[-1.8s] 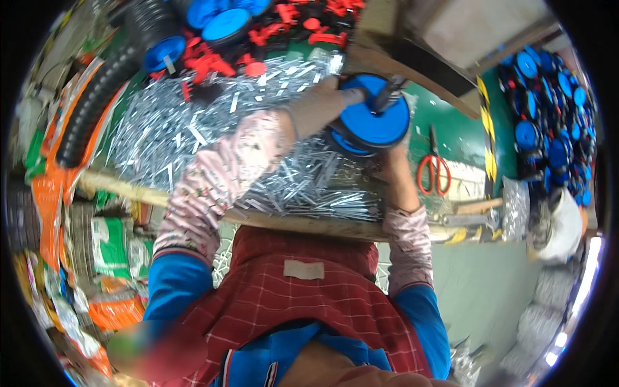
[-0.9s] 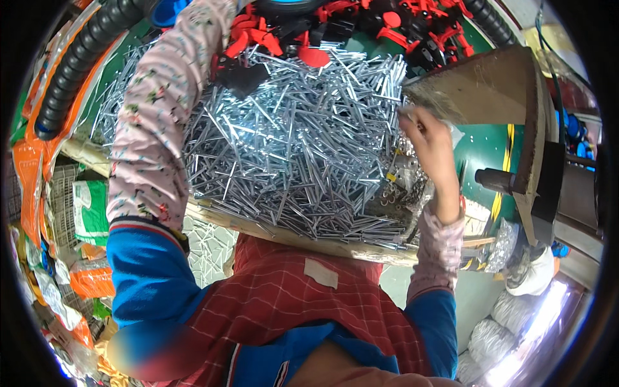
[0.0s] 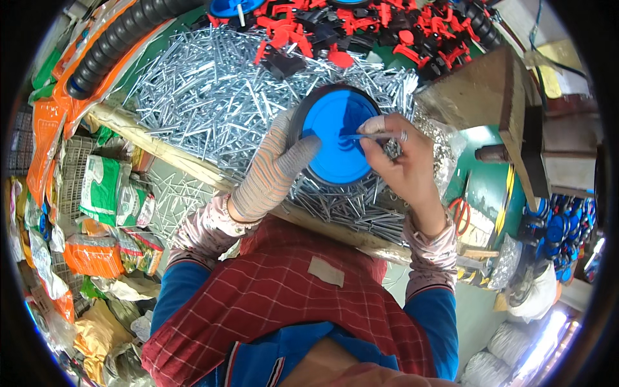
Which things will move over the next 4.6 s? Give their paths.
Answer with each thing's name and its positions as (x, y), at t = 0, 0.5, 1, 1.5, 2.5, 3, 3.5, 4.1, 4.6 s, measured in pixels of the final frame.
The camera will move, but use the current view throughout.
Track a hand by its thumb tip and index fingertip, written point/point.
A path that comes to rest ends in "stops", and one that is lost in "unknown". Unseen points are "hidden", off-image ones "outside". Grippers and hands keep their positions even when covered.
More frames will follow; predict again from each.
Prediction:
blue wheel with black tire: (338, 135) (287, 133) (321, 194) (334, 171) (340, 202) (364, 246) (376, 255) (379, 253) (407, 170)
blue wheel with black tire: (350, 3) (350, 3) (350, 3) (350, 3) (370, 77) (416, 203) (395, 214) (401, 213) (441, 154)
metal axle pin: (372, 136) (290, 139) (324, 146) (342, 113) hidden hidden hidden hidden (434, 148)
red and black brake bracket: hidden (307, 34) (321, 84) (320, 121) (340, 153) (375, 215) (375, 226) (378, 223) (399, 184)
left hand: (314, 140)/(317, 108) (251, 138)/(264, 107) (293, 211)/(294, 170) (298, 182)/(306, 175) (304, 204)/(305, 180) (345, 245)/(355, 228) (348, 246)/(363, 245) (356, 245)/(369, 242) (443, 141)/(433, 129)
right hand: (363, 141)/(368, 132) (308, 86)/(306, 57) (349, 73)/(327, 95) (340, 158)/(333, 120) (396, 64)/(400, 72) (409, 217)/(427, 189) (432, 157)/(438, 153) (424, 161)/(422, 158) (427, 164)/(420, 158)

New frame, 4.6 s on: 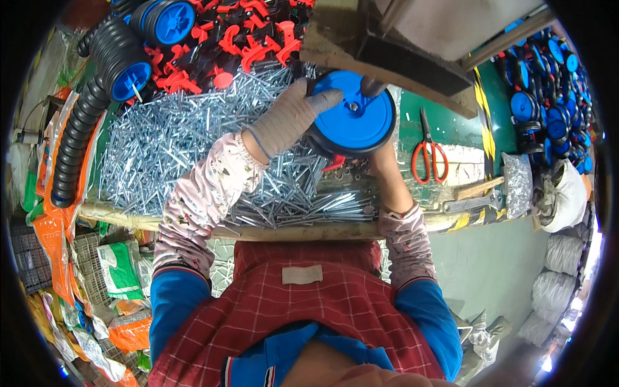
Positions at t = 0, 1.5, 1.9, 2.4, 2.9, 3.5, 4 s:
stack of blue wheels with black tires: hidden (116, 33) (141, 16) (155, 14) (176, 11) (153, 112) (154, 153)
left hand: (339, 99)/(335, 91) (199, 96)/(198, 82) (163, 3)/(154, 4) (175, 24)/(178, 20) (124, 7)/outside (217, 138)/(224, 96) (199, 118)/(182, 86)
right hand: (365, 126)/(356, 123) (351, 177)/(347, 177) (339, 181)/(336, 179) (331, 179)/(330, 176) (321, 162)/(323, 131) (223, 108)/(225, 103) (445, 260)/(449, 250)

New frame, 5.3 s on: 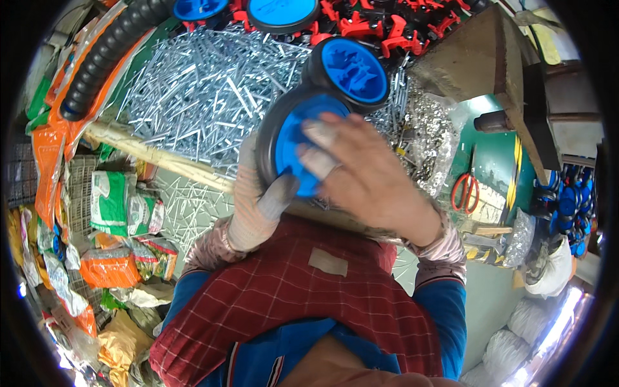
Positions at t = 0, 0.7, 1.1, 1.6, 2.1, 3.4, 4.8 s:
blue wheel with black tire: (305, 142) (303, 167) (312, 205) (340, 222) (347, 221) (347, 232) (371, 239)
blue wheel with black tire: (352, 71) (352, 71) (352, 71) (352, 71) (352, 71) (370, 130) (388, 194)
metal axle pin: hidden (284, 137) (309, 156) (354, 174) (363, 170) (361, 170) hidden
red and black brake bracket: hidden hidden (390, 29) (404, 60) (380, 117) (352, 203) (382, 238)
left hand: (292, 178)/(274, 122) (300, 196)/(277, 151) (295, 227)/(280, 187) (309, 206)/(316, 197) (323, 188)/(318, 207) (315, 231)/(324, 217) (343, 233)/(357, 232)
right hand: (321, 191)/(299, 159) (405, 32)/(402, 27) (398, 30)/(395, 22) (407, 80)/(411, 64) (392, 122)/(390, 106) (401, 125)/(413, 104) (426, 149)/(432, 145)

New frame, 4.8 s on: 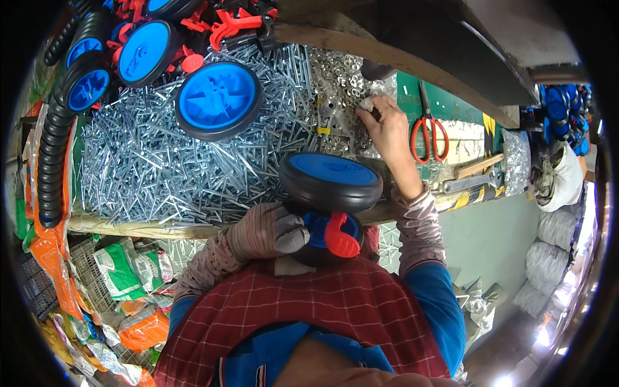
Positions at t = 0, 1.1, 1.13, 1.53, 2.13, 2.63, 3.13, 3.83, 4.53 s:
blue wheel with black tire: (324, 237) (336, 125) (337, 123) (344, 120) hidden hidden hidden hidden (475, 135)
blue wheel with black tire: (331, 180) (348, 96) (349, 94) (357, 92) hidden hidden hidden hidden (457, 106)
blue wheel with black tire: (219, 100) (219, 100) (219, 100) (219, 100) (222, 100) (206, 173) (252, 166) (249, 181) (251, 211)
metal axle pin: hidden hidden hidden hidden hidden (345, 163) (292, 150) (263, 166) (238, 180)
red and black brake bracket: hidden hidden hidden hidden hidden hidden hidden (265, 19) (192, 185)
left hand: (294, 240)/(303, 237) (339, 83)/(331, 68) (339, 85)/(330, 67) (326, 107)/(324, 84) (210, 133)/(202, 107) (179, 199)/(173, 163) (227, 185)/(225, 154) (250, 208)/(221, 171) (228, 229)/(219, 225)
right hand: (360, 112)/(366, 105) (357, 104)/(343, 105) (358, 103)/(343, 104) (363, 111)/(354, 109) (373, 140)/(367, 133) (347, 168)/(356, 165) (282, 162)/(283, 150) (278, 42)/(277, 19) (236, 209)/(194, 174)

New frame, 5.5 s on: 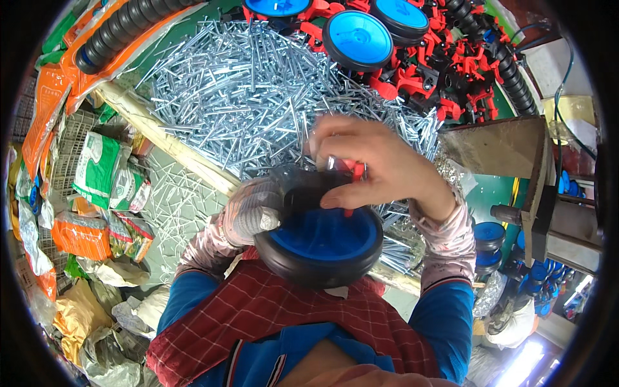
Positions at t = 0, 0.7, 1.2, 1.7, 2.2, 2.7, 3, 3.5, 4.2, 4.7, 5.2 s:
blue wheel with black tire: (319, 242) (347, 262) (371, 281) (380, 282) (385, 282) (411, 232) (422, 207) hidden hidden hidden hidden
blue wheel with black tire: (358, 41) (395, 138) (425, 239) (405, 244) (409, 246) (427, 217) (443, 193) (430, 206) hidden hidden hidden
metal axle pin: hidden hidden (390, 248) (402, 238) (413, 228) (424, 218) (445, 189) (429, 205) hidden hidden hidden
red and black brake bracket: (317, 184) (355, 219) (386, 259) (383, 261) (388, 262) (408, 242) (419, 230) (404, 243) hidden hidden hidden
blue wheel with black tire: (400, 15) (400, 15) (400, 15) (400, 15) (400, 15) (400, 15) (400, 15) (400, 15) (400, 15) (386, 54) (366, 105)
blue wheel with black tire: (400, 33) (400, 33) (400, 33) (400, 33) (400, 33) (400, 33) (400, 33) (400, 33) (400, 33) (400, 33) (357, 120)
left hand: (287, 225)/(288, 212) (312, 254)/(313, 241) (346, 276)/(362, 268) (349, 268)/(368, 267) (355, 269)/(373, 268) (439, 227)/(438, 196) (458, 185)/(452, 169) (448, 200)/(445, 184) (407, 64)/(406, 40) (399, 22)/(384, 5) (370, 101)/(362, 59)
right hand: (328, 223)/(310, 169) (436, 148)/(417, 113) (437, 261)/(433, 227) (438, 203)/(444, 201) (432, 197)/(433, 200) (431, 212)/(437, 202) (438, 197)/(431, 188) (433, 214)/(432, 200) (497, 240)/(499, 237) (452, 200)/(450, 193) (432, 133)/(432, 135)

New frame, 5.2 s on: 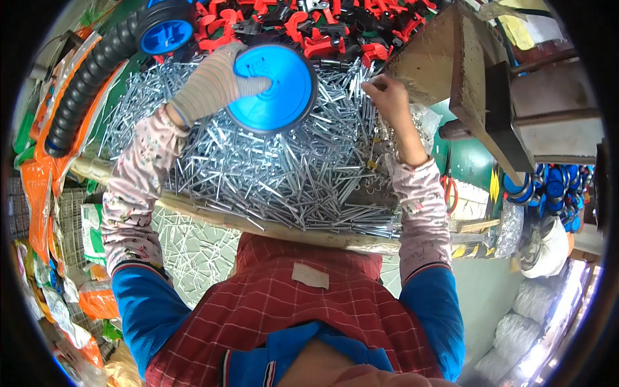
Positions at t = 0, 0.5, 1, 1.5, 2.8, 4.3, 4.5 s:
blue wheel with black tire: (272, 87) (310, 138) (301, 159) (304, 190) (281, 228) (354, 258) (356, 255)
blue wheel with black tire: (270, 104) (274, 91) (274, 91) (274, 91) (274, 91) (366, 191) (376, 183)
metal axle pin: (368, 85) (352, 134) (326, 181) (290, 156) hidden (375, 211) (377, 210)
red and black brake bracket: hidden hidden (335, 44) (354, 82) (268, 195) (369, 230) (368, 227)
left hand: (266, 82)/(251, 49) (291, 132)/(292, 112) (261, 153)/(276, 126) (300, 210)/(284, 171) (253, 243)/(246, 243) (349, 233)/(360, 224) (355, 228)/(363, 229)
right hand: (368, 84)/(371, 86) (359, 134)/(358, 112) (340, 34)/(357, 31) (346, 92)/(351, 62) (300, 219)/(257, 206) (407, 193)/(386, 168) (421, 181)/(394, 161)

